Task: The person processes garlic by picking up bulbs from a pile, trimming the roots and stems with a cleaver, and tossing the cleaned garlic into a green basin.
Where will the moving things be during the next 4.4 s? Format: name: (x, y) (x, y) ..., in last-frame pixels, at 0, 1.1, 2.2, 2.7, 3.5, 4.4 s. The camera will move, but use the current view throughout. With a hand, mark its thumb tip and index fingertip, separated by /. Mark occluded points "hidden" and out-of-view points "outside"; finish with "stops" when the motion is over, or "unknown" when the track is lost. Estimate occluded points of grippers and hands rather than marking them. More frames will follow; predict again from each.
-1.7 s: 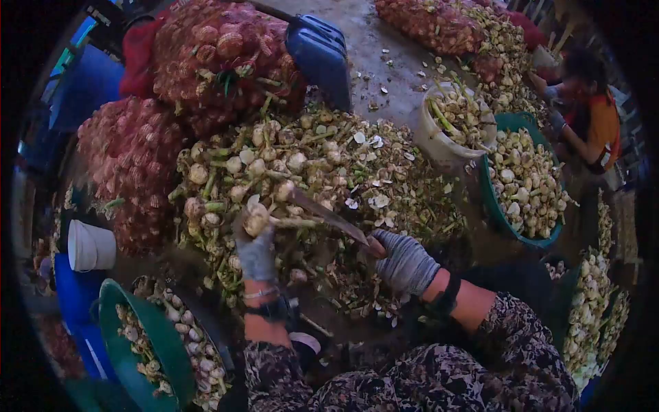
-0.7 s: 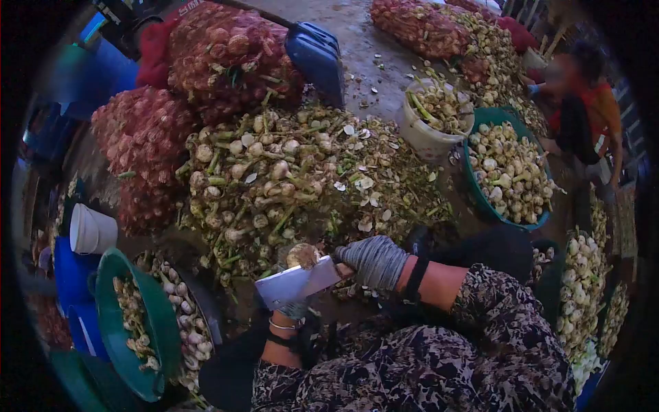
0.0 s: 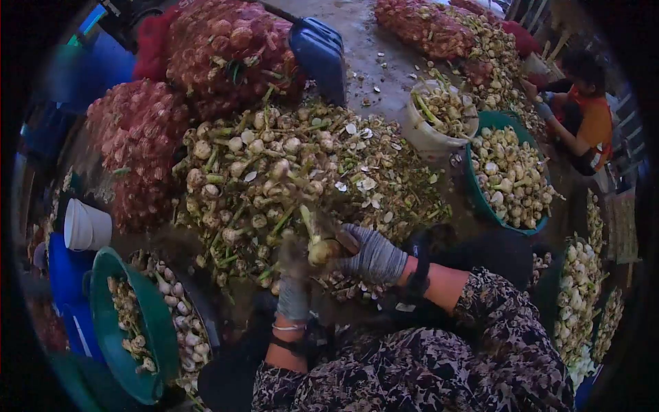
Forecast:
steel cleaver: (327, 227) (325, 215) (322, 189) (323, 186) (381, 138) (328, 241)
garlic bulb with pale stalk: (320, 250) (306, 253) hidden hidden hidden hidden
garlic bulb with green stem: hidden hidden hidden hidden (324, 211) (326, 233)
left hand: (322, 255)/(314, 231) (316, 265)/(304, 233) (171, 253)/(170, 227) (287, 194)/(283, 171) (335, 215)/(333, 200) (334, 248)/(334, 233)
right hand: (329, 261)/(327, 241) (332, 245)/(334, 251) (357, 216)/(365, 210) (351, 214)/(358, 208) (385, 202)/(388, 198) (377, 229)/(375, 223)

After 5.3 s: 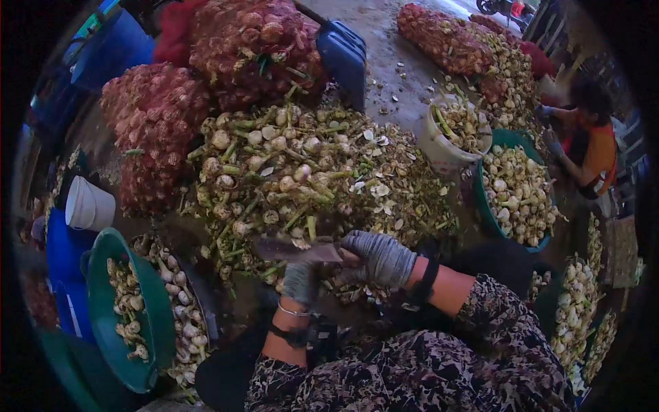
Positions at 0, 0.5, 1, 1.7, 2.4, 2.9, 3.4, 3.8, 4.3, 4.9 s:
steel cleaver: (299, 250) (363, 179) (376, 167) (367, 210) (339, 215) (316, 276) (364, 193) (332, 207) (305, 239) (367, 233)
garlic bulb with stem: hidden hidden hidden (339, 232) (335, 246) (326, 249) (132, 274) hidden hidden hidden
garlic bulb with green stem: hidden hidden hidden hidden hidden hidden hidden hidden (299, 264) (329, 275)
left hand: (329, 261)/(333, 254) (207, 227)/(197, 212) (351, 206)/(346, 196) (341, 239)/(337, 231) (340, 257)/(336, 230) (315, 253)/(331, 243) (156, 279)/(151, 268) (245, 235)/(235, 224) (285, 251)/(298, 251) (342, 273)/(339, 265)
right hand: (341, 273)/(343, 250) (373, 220)/(379, 216) (382, 205)/(387, 201) (386, 231)/(392, 224) (364, 250)/(364, 241) (376, 270)/(368, 258) (385, 225)/(389, 217) (361, 230)/(369, 225) (344, 254)/(348, 244) (385, 247)/(387, 244)

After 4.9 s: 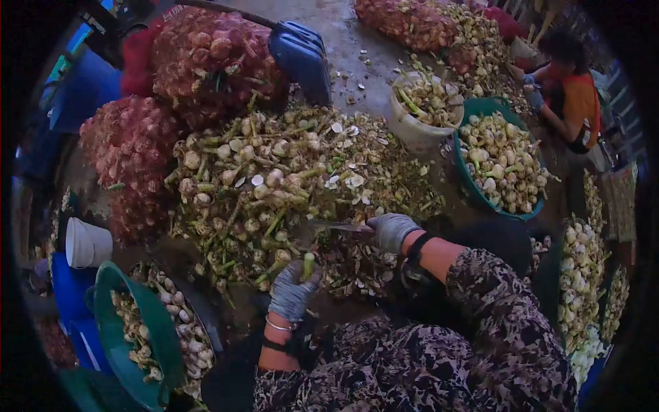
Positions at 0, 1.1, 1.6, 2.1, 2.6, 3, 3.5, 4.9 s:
steel cleaver: (340, 227) (291, 277) (322, 203) (299, 199) (297, 233) (287, 265) (312, 278) (313, 215)
garlic bulb with green stem: (306, 274) (306, 254) (285, 267) hidden hidden hidden hidden hidden
garlic bulb with roots: hidden hidden hidden hidden (290, 252) (302, 250) (309, 258) (143, 317)
left hand: (318, 271)/(315, 263) (303, 261)/(315, 253) (295, 274)/(290, 255) (218, 274)/(209, 263) (296, 252)/(282, 249) (290, 255)/(305, 246) (307, 262)/(311, 249) (206, 289)/(190, 277)
right hand: (360, 239)/(363, 235) (341, 262)/(337, 256) (357, 221)/(360, 210) (332, 223)/(338, 218) (328, 241)/(332, 234) (325, 256)/(331, 252) (347, 265)/(348, 253) (348, 233)/(350, 229)

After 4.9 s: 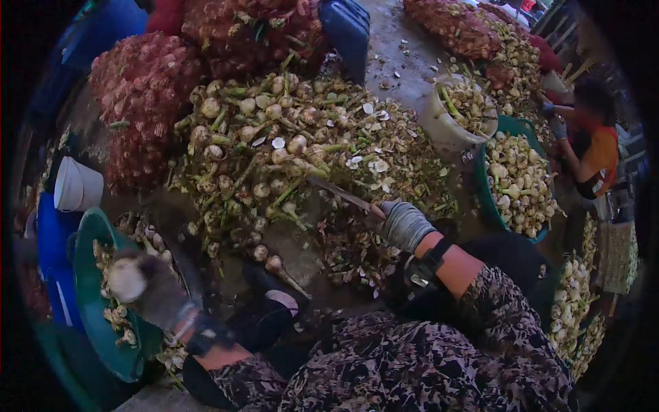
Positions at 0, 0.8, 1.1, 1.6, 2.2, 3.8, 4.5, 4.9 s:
steel cleaver: (341, 193) (353, 185) (358, 196) (314, 270) (332, 264) (326, 199) (321, 208) (329, 206)
garlic bulb with stem: hidden (318, 212) (345, 224) (321, 240) (333, 242) hidden hidden hidden
garlic bulb with green stem: (261, 252) (261, 252) (261, 252) (261, 252) (261, 252) (261, 252) (281, 232) (293, 221)
left hand: (203, 254)/(187, 239) (311, 242)/(313, 235) (353, 239)/(354, 223) (325, 254)/(331, 240) (345, 254)/(337, 233) (223, 259)/(218, 251) (266, 217)/(280, 221) (276, 213)/(290, 213)
right hand: (374, 219)/(376, 215) (353, 207)/(362, 201) (348, 207)/(351, 197) (375, 267)/(366, 256) (374, 248)/(368, 241) (358, 220)/(365, 217) (349, 225)/(354, 219) (359, 228)/(363, 220)

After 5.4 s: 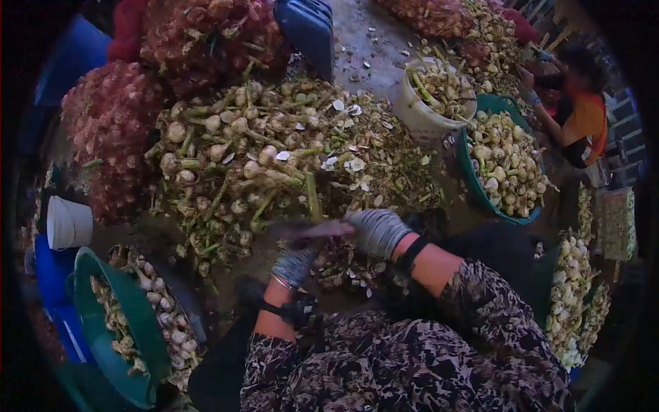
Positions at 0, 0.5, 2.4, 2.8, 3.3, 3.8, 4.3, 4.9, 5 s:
steel cleaver: (312, 231) (322, 176) (300, 210) (299, 230) (287, 267) (304, 281) (301, 223) (315, 224) (332, 203)
garlic bulb with green stem: (312, 239) (316, 264) hidden hidden hidden hidden hidden hidden hidden
garlic bulb with long tan stalk: (265, 280) (265, 280) (265, 280) (275, 243) (298, 248) (321, 269) (296, 377) outside outside
left hand: (325, 245)/(325, 243) (319, 259)/(299, 225) (263, 259)/(257, 259) (293, 249)/(291, 249) (287, 239)/(296, 228) (313, 268)/(316, 254) (311, 271)/(293, 245) (311, 279)/(296, 252) (302, 281)/(284, 249)
right hand: (355, 234)/(355, 224) (325, 226)/(329, 225) (335, 226)/(343, 221) (338, 240)/(337, 232) (339, 257)/(339, 250) (349, 262)/(343, 255) (351, 243)/(345, 231) (363, 249)/(357, 235) (359, 235)/(357, 221)

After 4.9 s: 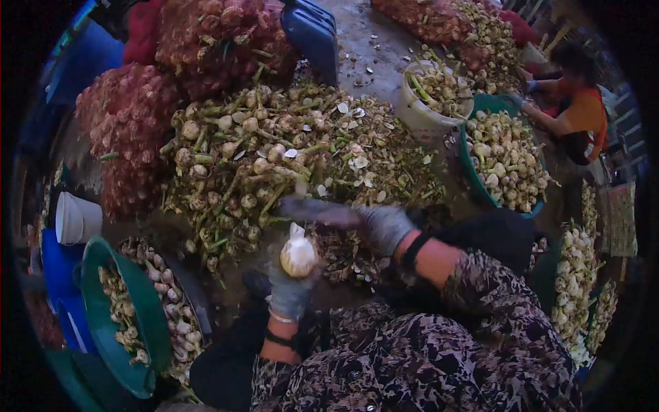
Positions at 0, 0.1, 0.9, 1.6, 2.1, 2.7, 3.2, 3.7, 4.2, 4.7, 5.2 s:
steel cleaver: (319, 212) (336, 194) (287, 252) (306, 185) (305, 197) (297, 227) (340, 195) (330, 188) (290, 264) (310, 254) (309, 184)
garlic bulb with green stem: hidden hidden hidden hidden hidden (304, 251) (313, 243) (302, 231) (306, 233) (310, 237) hidden
left hand: (314, 259)/(300, 234) (306, 259)/(290, 231) (320, 247)/(322, 240) (227, 225)/(230, 220) (280, 225)/(268, 220) (303, 237)/(307, 231) (324, 239)/(319, 231) (318, 245)/(310, 223) (319, 248)/(319, 232) (316, 246)/(316, 229) (170, 254)/(164, 240)
right hand: (365, 236)/(359, 223) (362, 225)/(360, 212) (333, 254)/(334, 241) (337, 214)/(341, 207) (336, 221)/(340, 213) (332, 236)/(341, 229) (348, 219)/(355, 208) (331, 215)/(330, 230) (356, 262)/(348, 247) (356, 235)/(350, 226) (344, 213)/(350, 203)

